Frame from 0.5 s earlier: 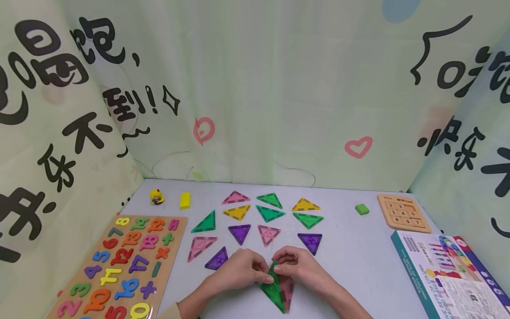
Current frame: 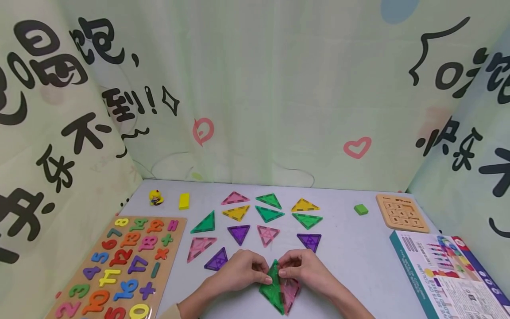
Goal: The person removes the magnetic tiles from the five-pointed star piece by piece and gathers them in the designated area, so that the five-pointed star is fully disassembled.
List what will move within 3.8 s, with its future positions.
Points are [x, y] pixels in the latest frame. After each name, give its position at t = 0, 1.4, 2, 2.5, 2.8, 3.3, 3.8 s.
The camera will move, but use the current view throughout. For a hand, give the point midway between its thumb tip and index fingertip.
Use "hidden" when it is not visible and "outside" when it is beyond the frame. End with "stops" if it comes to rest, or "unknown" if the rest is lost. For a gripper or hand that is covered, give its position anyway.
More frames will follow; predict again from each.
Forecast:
pink right-triangle magnetic tile: [290, 292] hidden [353, 242] stops
green equilateral magnetic tile: [275, 273] [275, 273] [282, 278] [326, 261] [333, 261] [331, 260] [339, 257]
green right-triangle magnetic tile: [273, 293] [273, 293] [276, 297] [276, 292] [276, 291] [278, 291] [287, 292]
left hand: [277, 276] [277, 277] [281, 281] [280, 281] [282, 278] [283, 278] [291, 281]
right hand: [283, 266] [341, 231] [292, 272] [335, 257] [342, 255] [331, 255] [296, 284]

